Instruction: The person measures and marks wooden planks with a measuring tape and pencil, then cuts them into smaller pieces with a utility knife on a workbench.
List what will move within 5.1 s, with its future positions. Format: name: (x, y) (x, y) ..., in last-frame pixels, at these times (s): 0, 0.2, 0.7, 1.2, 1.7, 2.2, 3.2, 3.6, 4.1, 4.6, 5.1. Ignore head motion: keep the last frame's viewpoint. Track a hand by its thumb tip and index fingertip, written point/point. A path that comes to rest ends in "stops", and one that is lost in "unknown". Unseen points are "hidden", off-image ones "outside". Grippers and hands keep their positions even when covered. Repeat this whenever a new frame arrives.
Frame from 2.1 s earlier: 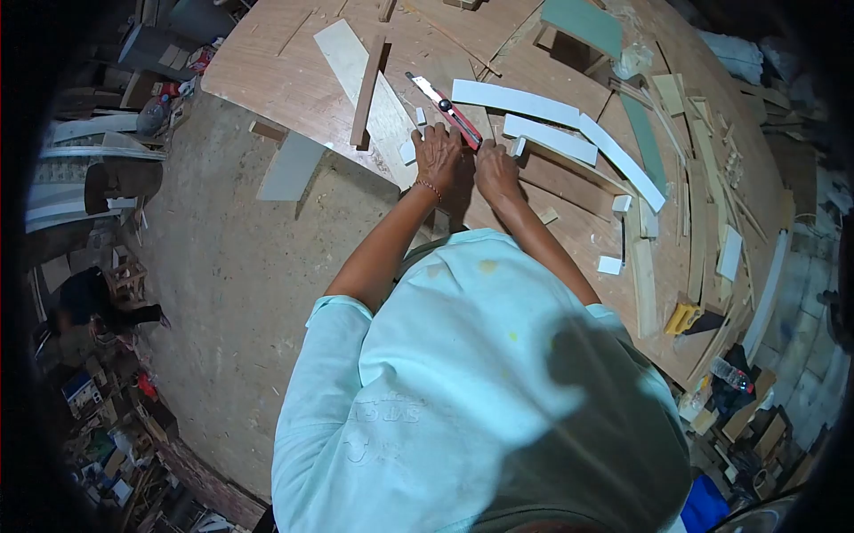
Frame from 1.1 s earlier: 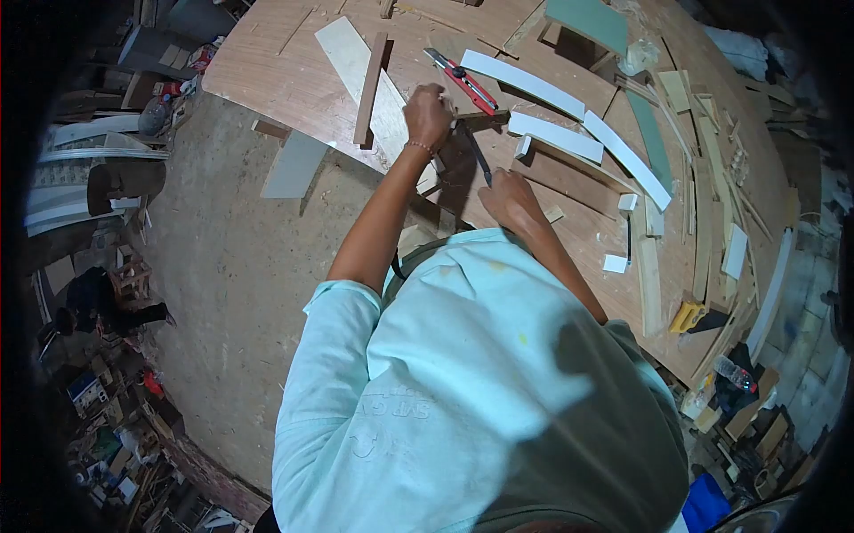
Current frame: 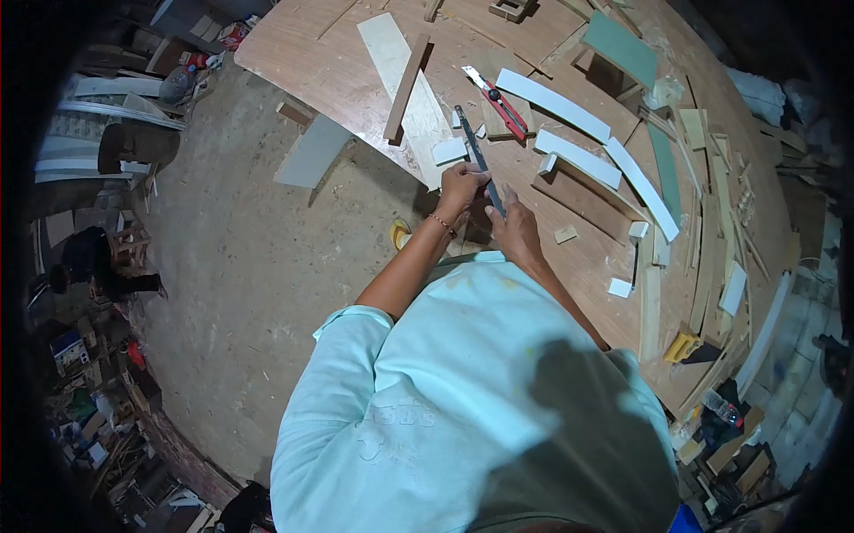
hacksaw blade: (476, 155) (475, 147) (468, 147) (472, 149) (469, 149) (470, 149) (461, 137) (460, 137) (459, 135) (458, 135) (453, 122)
left hand: (489, 174)/(486, 173) (479, 163)/(482, 165) (472, 166)/(474, 166) (450, 153)/(445, 136) (454, 160)/(443, 145) (445, 151)/(443, 145) stops
right hand: (491, 210)/(502, 190) (494, 205)/(490, 189) (479, 201)/(479, 190) (491, 203)/(498, 169) (480, 200)/(485, 179) (481, 195)/(487, 197) (475, 182)/(479, 184) unknown

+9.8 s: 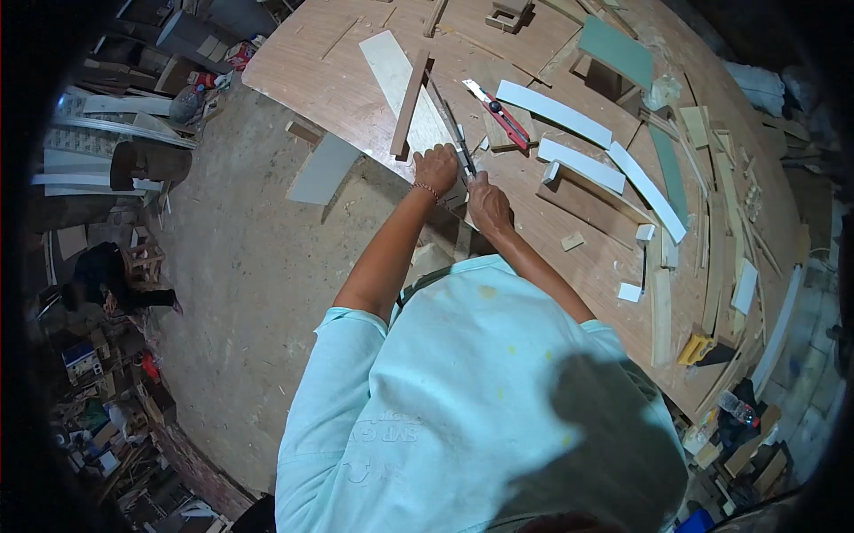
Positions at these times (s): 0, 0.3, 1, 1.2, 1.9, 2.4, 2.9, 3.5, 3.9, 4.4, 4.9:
hacksaw blade: (458, 136) (457, 136) (458, 136) (458, 137) (453, 130) (462, 153) (456, 141) (455, 141) (476, 122) (486, 99) (453, 81)
white rectangular block: (462, 159) (461, 157) (462, 158) (462, 159) (460, 157) (460, 158) (461, 158) (460, 160) (460, 156) (467, 168) (452, 141)
left hand: (451, 159)/(448, 157) (450, 160)/(447, 157) (451, 159)/(447, 158) (450, 160)/(447, 158) (452, 158)/(447, 157) (451, 158)/(446, 156) (448, 162)/(445, 155) (452, 160)/(447, 157) (449, 164)/(445, 154) (472, 174)/(471, 170) (455, 160)/(455, 148)

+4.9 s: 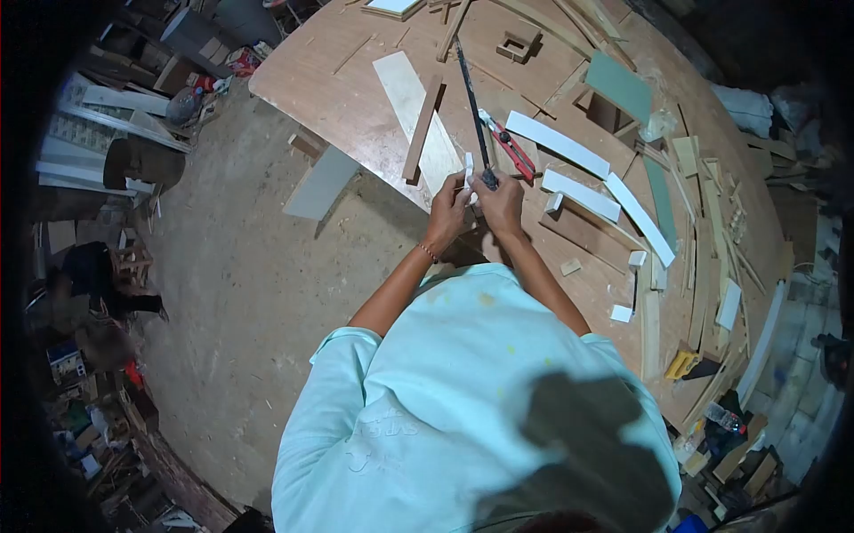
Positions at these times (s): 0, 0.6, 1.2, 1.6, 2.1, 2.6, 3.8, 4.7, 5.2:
hacksaw blade: (474, 113) (433, 99) (446, 102) (438, 104) (452, 110) (464, 106) (428, 123) (460, 145) (497, 132)
white rectangular block: (468, 171) (432, 173) (446, 171) (441, 175) (442, 174) (437, 182) (443, 187) (441, 190) (454, 186)
left hand: (470, 189)/(469, 177) (435, 181)/(437, 169) (441, 172)/(451, 163) (435, 168)/(445, 166) (432, 168)/(439, 169) (427, 174)/(427, 181) (446, 189)/(443, 180) (438, 196)/(429, 188) (449, 192)/(444, 186)
right hand: (475, 176)/(478, 178) (441, 169)/(445, 176) (454, 163)/(454, 172) (446, 166)/(450, 173) (457, 168)/(458, 176) (451, 167)/(457, 179) (458, 178)/(467, 170) (462, 184)/(464, 192) (483, 173)/(496, 168)

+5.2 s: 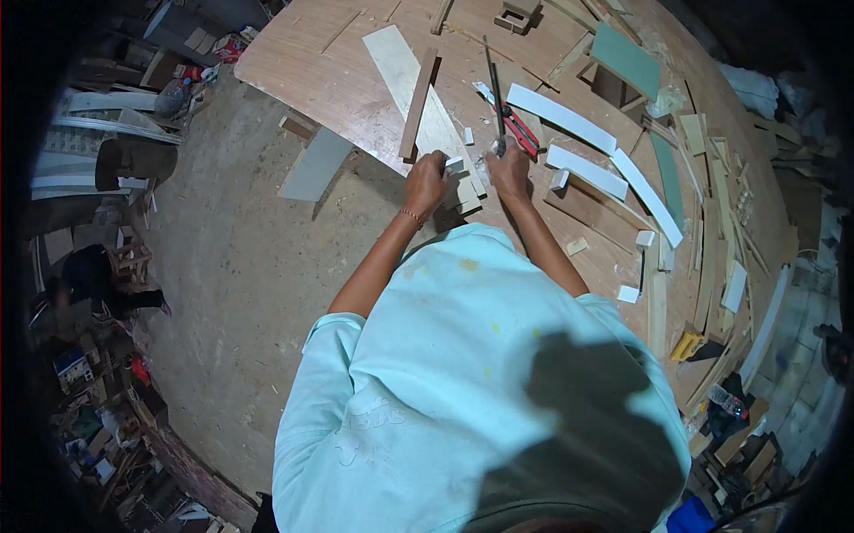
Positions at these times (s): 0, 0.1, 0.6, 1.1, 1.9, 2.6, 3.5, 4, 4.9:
hacksaw blade: (498, 107) (500, 108) (474, 109) (463, 117) (460, 118) (463, 115) (460, 117) (461, 117) (457, 110)
white rectangular block: (454, 164) (458, 161) (464, 148) stops
left hand: (448, 170)/(442, 164) (450, 167)/(447, 162) (458, 156)/(454, 149) (450, 150)/(453, 146) (453, 151)/(454, 147) (449, 144)/(452, 142) (449, 145)/(450, 144) (450, 147)/(451, 144) (454, 151)/(455, 147)
right hand: (484, 149)/(498, 144) (487, 148)/(502, 143) (488, 161)/(491, 167) (480, 169)/(484, 177) (477, 172)/(483, 178) (478, 170)/(483, 175) (477, 172)/(481, 177) (477, 170)/(481, 176) (471, 159)/(476, 164)

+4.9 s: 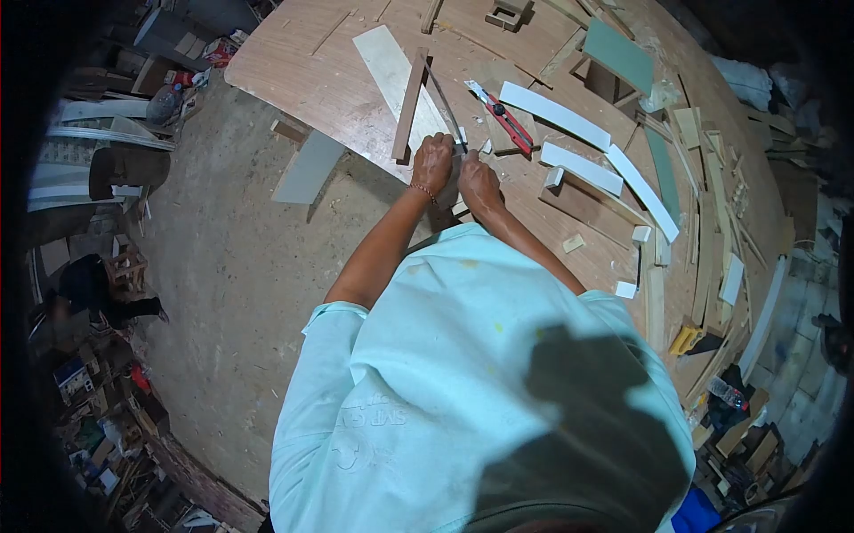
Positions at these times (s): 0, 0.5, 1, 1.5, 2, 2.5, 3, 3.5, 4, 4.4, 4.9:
hacksaw blade: (450, 109) (450, 109) (451, 112) (450, 110) (450, 116) (456, 125) (456, 126) (455, 122) (450, 116) stops
right hand: (465, 159)/(470, 163) (464, 157)/(468, 161) (467, 166)/(471, 169) (466, 161)/(471, 163) (469, 166)/(473, 171) (475, 183)/(479, 186) (475, 183)/(479, 183) (473, 177)/(477, 182) (471, 169)/(474, 171) (467, 162)/(471, 163) (469, 168)/(473, 170)

